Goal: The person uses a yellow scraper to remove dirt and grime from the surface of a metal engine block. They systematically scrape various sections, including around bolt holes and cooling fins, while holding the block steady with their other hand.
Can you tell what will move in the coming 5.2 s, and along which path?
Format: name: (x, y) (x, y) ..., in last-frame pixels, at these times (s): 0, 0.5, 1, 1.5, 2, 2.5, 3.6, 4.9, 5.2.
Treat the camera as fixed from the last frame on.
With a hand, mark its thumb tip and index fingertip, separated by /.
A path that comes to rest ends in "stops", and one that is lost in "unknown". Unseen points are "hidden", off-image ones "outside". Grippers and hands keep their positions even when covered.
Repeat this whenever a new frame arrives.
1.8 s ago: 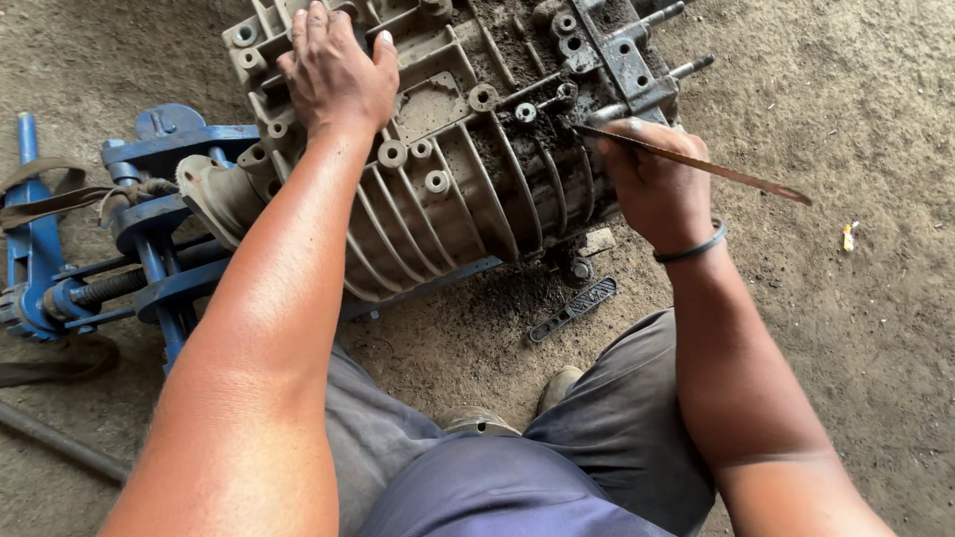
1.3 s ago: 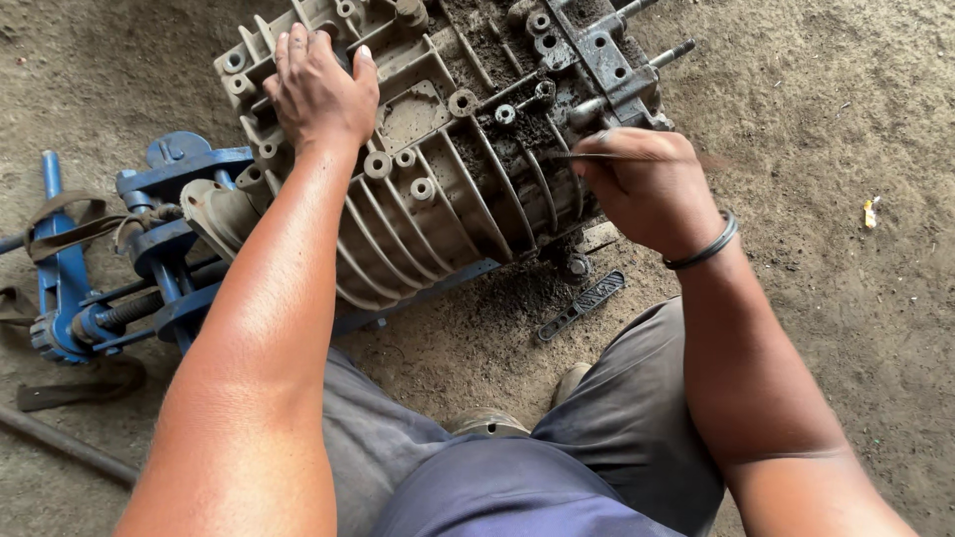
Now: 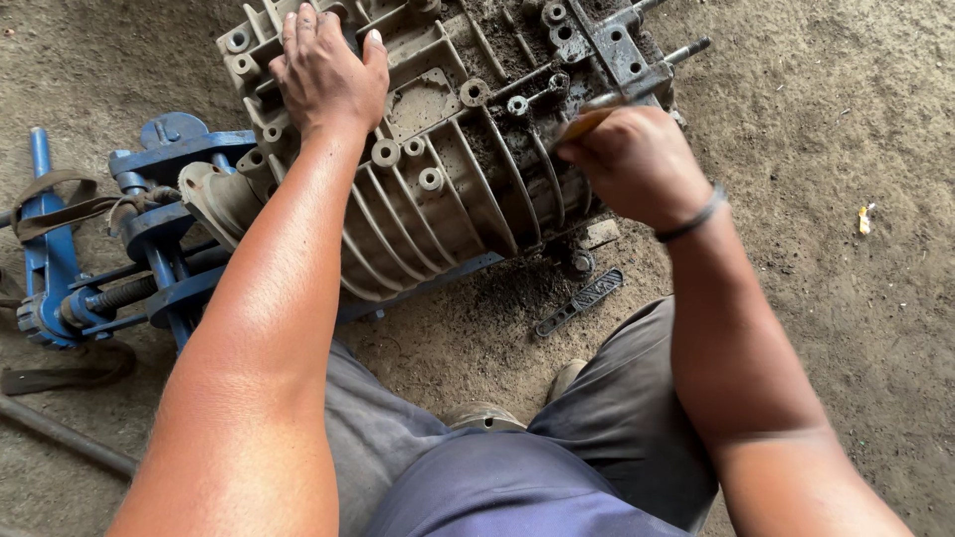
yellow hacksaw blade scraper: (582, 127) (648, 154) (601, 147) (624, 132) (622, 130) (626, 134) (650, 133) (653, 142) (633, 154)
right hand: (564, 141)/(563, 143) (574, 127)/(574, 112) (542, 120)/(559, 109) (551, 119)/(550, 112) (552, 121)/(544, 108) (553, 121)/(542, 105) (573, 146)/(561, 135) (571, 146)/(562, 137) (556, 143)/(542, 117)

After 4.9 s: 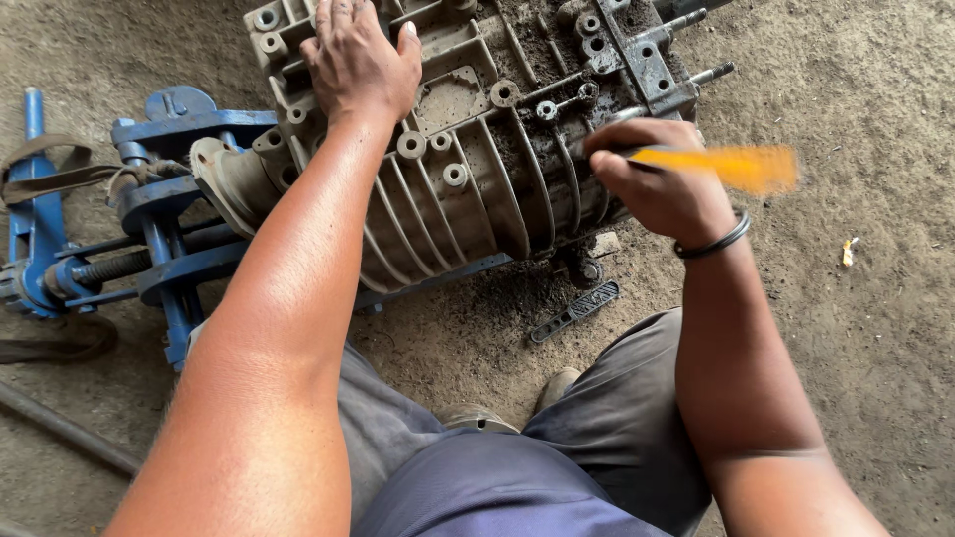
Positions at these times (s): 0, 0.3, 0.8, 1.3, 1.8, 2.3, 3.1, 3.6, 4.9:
yellow hacksaw blade scraper: (680, 160) (661, 168) (667, 167) (676, 159) (687, 194) (693, 235) (676, 194) (644, 220) (802, 179)
left hand: (403, 26)/outside (402, 25)/outside (402, 25)/outside (400, 21)/(363, 2) (401, 21)/(367, 13) (398, 22)/(359, 4) (394, 17)/(355, 4) (398, 17)/(358, 5) (393, 17)/outside
right hand: (601, 155)/(590, 147) (587, 151)/(574, 124) (596, 157)/(579, 138) (601, 154)/(585, 144) (599, 169)/(584, 146) (611, 194)/(598, 170) (591, 177)/(578, 168) (581, 190)/(578, 170) (695, 151)/(664, 153)

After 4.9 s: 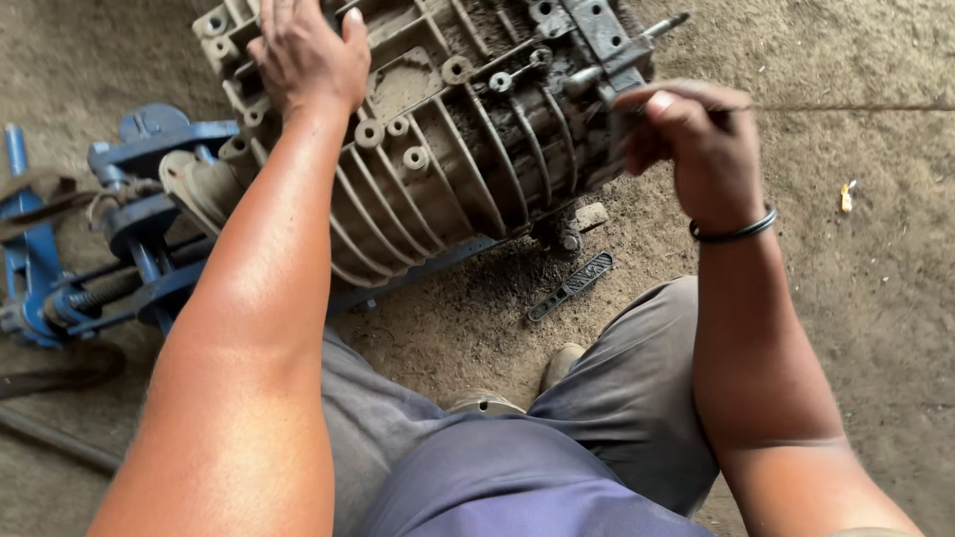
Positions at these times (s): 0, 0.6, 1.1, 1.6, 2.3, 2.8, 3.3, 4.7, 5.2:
yellow hacksaw blade scraper: (776, 107) (775, 89) (659, 204) (688, 238) (841, 93) (763, 108) (805, 110) (635, 29) (587, 11)
left hand: (349, 12)/outside (355, 12)/outside (344, 38)/(318, 33) (339, 22)/(309, 14) (358, 18)/(320, 2) (361, 13)/(324, 1) (360, 13)/outside stops
right hand: (660, 97)/(631, 104) (757, 70)/(749, 84) (637, 199)/(632, 188) (662, 228)/(656, 222) (808, 84)/(792, 77) (758, 93)/(744, 91) (786, 100)/(775, 100) (605, 24)/(599, 36) (562, 22)/(559, 32)

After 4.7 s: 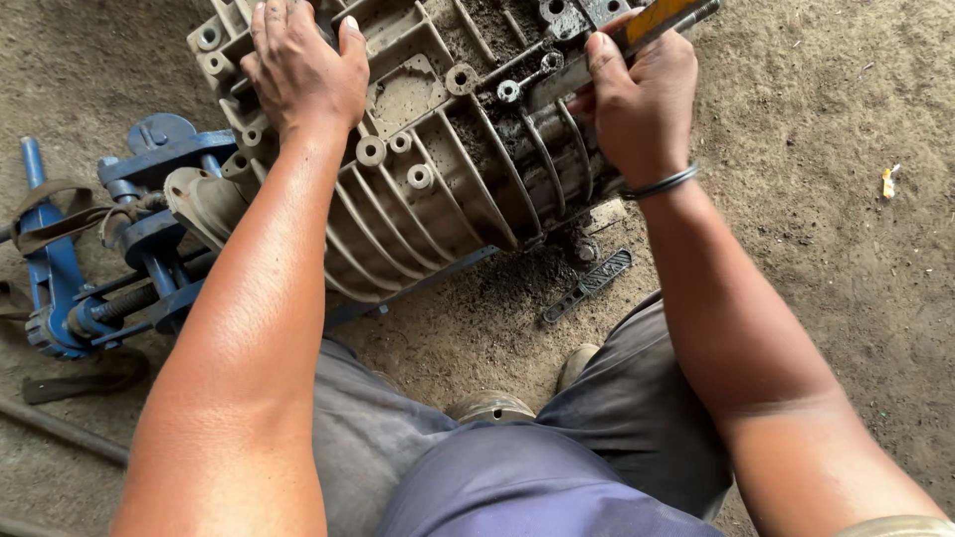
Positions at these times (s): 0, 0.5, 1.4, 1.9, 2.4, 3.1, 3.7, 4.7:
yellow hacksaw blade scraper: (633, 33) (579, 17) (819, 7) (801, 13) (743, 26) (664, 39) (680, 57) (584, 18)
right hand: (600, 28)/(594, 40) (552, 29)/(549, 39) outside/(765, 5) (745, 28)/(728, 28) (670, 42)/(656, 43) (598, 53)/(587, 47) (586, 70)/(580, 68) (548, 54)/(557, 64)

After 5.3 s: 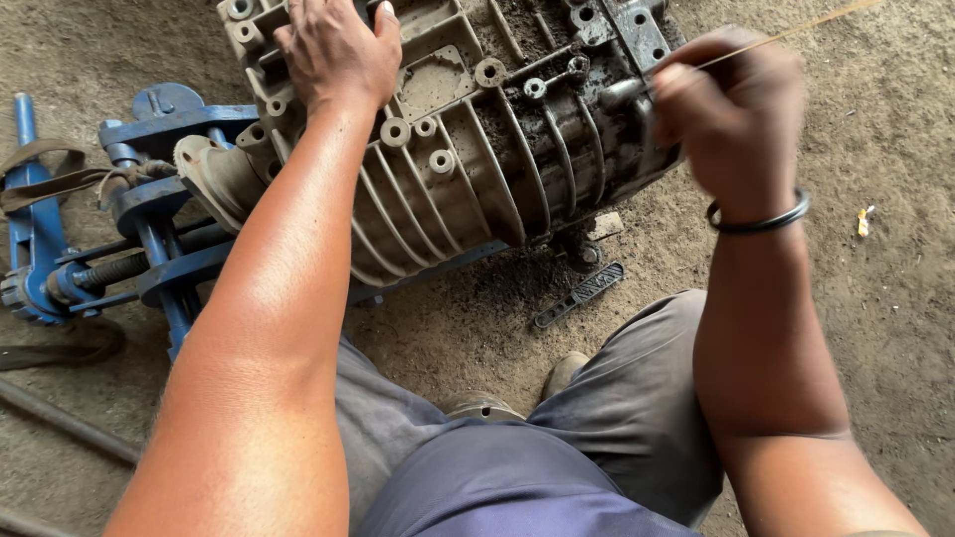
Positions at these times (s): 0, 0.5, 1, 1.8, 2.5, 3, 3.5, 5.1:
yellow hacksaw blade scraper: (754, 45) (797, 16) (782, 88) (718, 77) (721, 69) (608, 50) (682, 102) (691, 87)
left hand: (378, 10)/outside (380, 7)/outside (381, 7)/outside (381, 9)/(344, 2) (382, 10)/(346, 3) (380, 9)/(346, 6) (379, 7)/outside (383, 9)/(362, 29)
right hand: (672, 70)/(661, 85) (752, 6)/(730, 40) (720, 55)/(715, 39) (614, 80)/(602, 77) (623, 71)/(603, 70) (565, 75)/(568, 87) (596, 93)/(588, 83) (595, 113)/(587, 109)

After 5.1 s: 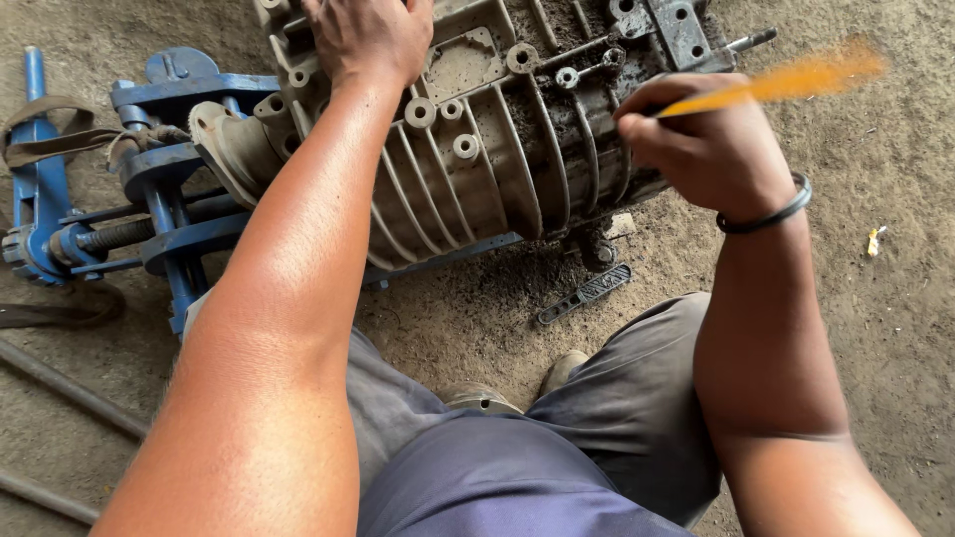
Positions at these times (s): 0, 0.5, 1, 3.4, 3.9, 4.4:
yellow hacksaw blade scraper: (731, 94) (720, 84) (769, 87) (673, 160) (704, 170) (772, 125)
left hand: outside/(392, 5) outside outside outside/(383, 11) outside/(384, 15) outside
right hand: (631, 112)/(621, 107) (608, 91)/(598, 96) (637, 84)/(628, 85) (593, 136)/(589, 87) (608, 152)/(595, 99) (678, 66)/(661, 53)

